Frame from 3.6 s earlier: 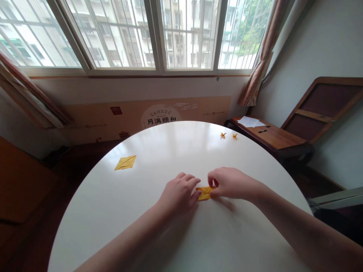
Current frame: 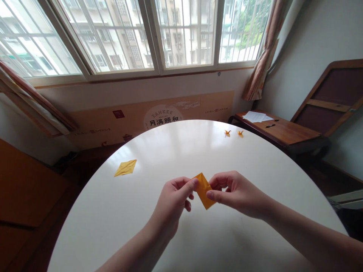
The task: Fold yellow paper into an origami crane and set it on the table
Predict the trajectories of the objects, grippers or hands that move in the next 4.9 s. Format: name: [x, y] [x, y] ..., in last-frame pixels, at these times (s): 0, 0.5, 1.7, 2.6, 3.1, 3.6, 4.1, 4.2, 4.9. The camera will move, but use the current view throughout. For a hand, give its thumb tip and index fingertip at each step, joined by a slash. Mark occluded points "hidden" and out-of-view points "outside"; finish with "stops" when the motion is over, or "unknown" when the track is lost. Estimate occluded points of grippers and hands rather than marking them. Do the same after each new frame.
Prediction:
small folded yellow paper: [205, 191] [209, 196] [209, 193] [207, 195] [208, 197] [206, 198] [208, 200] [207, 200] [211, 193]
left hand: [203, 182]/[197, 193] [207, 184]/[203, 196] [202, 185]/[197, 188] [203, 186]/[198, 188] [207, 188]/[201, 192] [204, 193]/[200, 194] [208, 191]/[204, 195] [209, 193]/[205, 196] [205, 199]/[204, 201]
right hand: [205, 195]/[205, 198] [206, 185]/[210, 197] [207, 184]/[213, 197] [206, 186]/[209, 199] [207, 184]/[211, 195] [205, 188]/[207, 195] [205, 189]/[206, 195] [205, 191]/[205, 196] [211, 180]/[211, 184]

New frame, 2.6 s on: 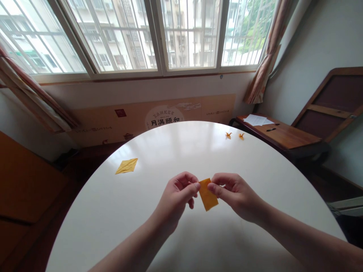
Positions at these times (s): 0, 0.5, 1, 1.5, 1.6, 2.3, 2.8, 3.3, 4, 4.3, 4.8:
small folded yellow paper: [208, 194] [208, 196] [206, 197] [208, 199] [207, 199] [211, 192] [216, 178] [206, 184] [207, 178] [208, 179] [209, 181]
left hand: [204, 185]/[198, 187] [208, 187]/[201, 191] [205, 192]/[200, 193] [208, 191]/[204, 194] [209, 192]/[205, 196] [205, 198]/[204, 200] [205, 185]/[204, 188] [205, 183]/[203, 192] [198, 173]/[202, 184] [205, 181]/[203, 190] [202, 180]/[201, 192]
right hand: [207, 185]/[209, 198] [208, 184]/[212, 194] [206, 187]/[207, 194] [206, 188]/[206, 194] [205, 191]/[205, 195] [211, 180]/[211, 184] [220, 161]/[221, 168] [217, 166]/[211, 165] [210, 175]/[213, 179] [211, 174]/[214, 180] [210, 173]/[209, 182]

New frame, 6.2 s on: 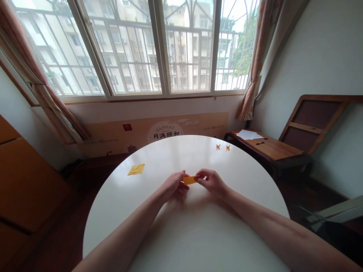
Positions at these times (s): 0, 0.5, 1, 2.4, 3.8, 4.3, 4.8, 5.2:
small folded yellow paper: [190, 180] [191, 180] [191, 187] [197, 191] stops
left hand: [187, 169]/[190, 180] [188, 175]/[187, 182] [189, 181]/[185, 188] [188, 193]/[199, 198] [189, 198]/[194, 205] [188, 198]/[192, 204] [188, 198]/[190, 206] [189, 199]/[189, 206]
right hand: [195, 179]/[195, 180] [198, 171]/[195, 173] [195, 188]/[191, 188] [198, 198]/[196, 196] [201, 193]/[199, 197] stops

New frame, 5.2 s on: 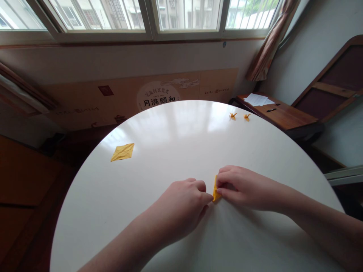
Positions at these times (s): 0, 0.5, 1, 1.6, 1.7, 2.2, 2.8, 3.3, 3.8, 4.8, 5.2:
left hand: [205, 204]/[205, 213] [205, 206]/[214, 214] [206, 207]/[210, 217] [200, 203]/[198, 216] [202, 208]/[202, 219] [201, 212]/[211, 209] [204, 214]/[207, 216] [202, 218]/[211, 209] [199, 219]/[206, 216] [198, 220]/[211, 197] [202, 219]/[212, 199]
right hand: [222, 190]/[222, 198] [223, 194]/[222, 201] [221, 192]/[223, 200] [219, 189]/[226, 199] [220, 189]/[226, 198] [219, 187]/[223, 196] stops

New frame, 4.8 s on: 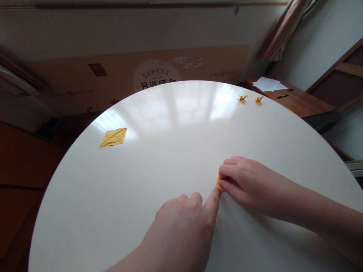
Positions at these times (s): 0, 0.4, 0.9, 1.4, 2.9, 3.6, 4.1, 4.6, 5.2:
small folded yellow paper: [219, 184] [220, 185] [221, 186] [221, 186] [225, 182] [228, 180] [228, 185] [227, 183] [228, 180]
left hand: [200, 220]/[215, 193] [204, 219]/[215, 195] [204, 215]/[214, 195] [205, 214]/[214, 199] [209, 208]/[222, 208] [212, 208]/[232, 206] [211, 211]/[223, 217] [220, 199]/[219, 199] [216, 186]/[216, 193]
right hand: [222, 181]/[229, 191] [224, 180]/[230, 191] [224, 181]/[229, 192] [224, 181]/[230, 192] [230, 183]/[232, 182] [235, 185]/[230, 179] [239, 185]/[232, 178] [239, 185]/[235, 181] [240, 166]/[235, 169]

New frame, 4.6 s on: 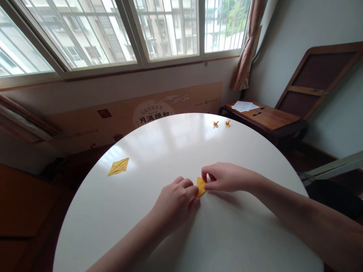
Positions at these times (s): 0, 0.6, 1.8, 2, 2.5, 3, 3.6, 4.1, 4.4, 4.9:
small folded yellow paper: [201, 187] [202, 184] [198, 193] [200, 185] [197, 184] [202, 195] [200, 194] [196, 189] [192, 194] [194, 186]
left hand: [196, 199]/[197, 200] [193, 189]/[194, 195] [187, 195]/[188, 197] [183, 190]/[184, 193] [190, 178]/[190, 188] [197, 187]/[189, 195] [194, 185]/[187, 194] [188, 179]/[184, 188] [189, 177]/[188, 184] [183, 183]/[186, 184]
right hand: [208, 186]/[207, 184] [204, 172]/[205, 175] [196, 189]/[196, 192] [198, 179]/[200, 182] [191, 178]/[195, 181] [193, 191]/[196, 191] [197, 189]/[201, 190] [198, 188]/[191, 184] [196, 195]/[191, 196] [201, 186]/[195, 188]

